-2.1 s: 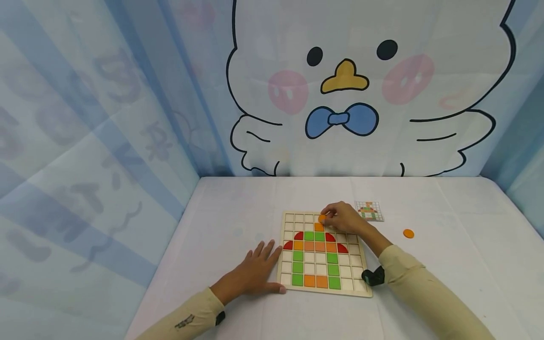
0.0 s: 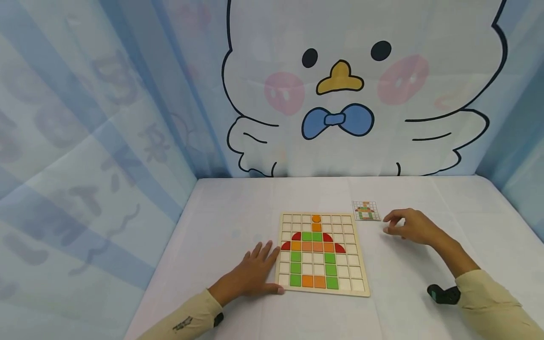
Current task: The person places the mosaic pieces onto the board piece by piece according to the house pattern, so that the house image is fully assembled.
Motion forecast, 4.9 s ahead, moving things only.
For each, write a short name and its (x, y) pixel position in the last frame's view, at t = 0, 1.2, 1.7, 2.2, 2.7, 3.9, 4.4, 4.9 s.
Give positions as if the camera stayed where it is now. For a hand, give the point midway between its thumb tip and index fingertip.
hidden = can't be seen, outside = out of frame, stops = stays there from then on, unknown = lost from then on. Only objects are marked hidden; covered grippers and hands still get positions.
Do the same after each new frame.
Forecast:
orange round mosaic piece: hidden (408, 231) (405, 227) (395, 224) (375, 225) (332, 220) (327, 218) (327, 218)
right hand: (383, 226) (406, 231) (400, 227) (389, 224) (373, 223) (332, 220) stops

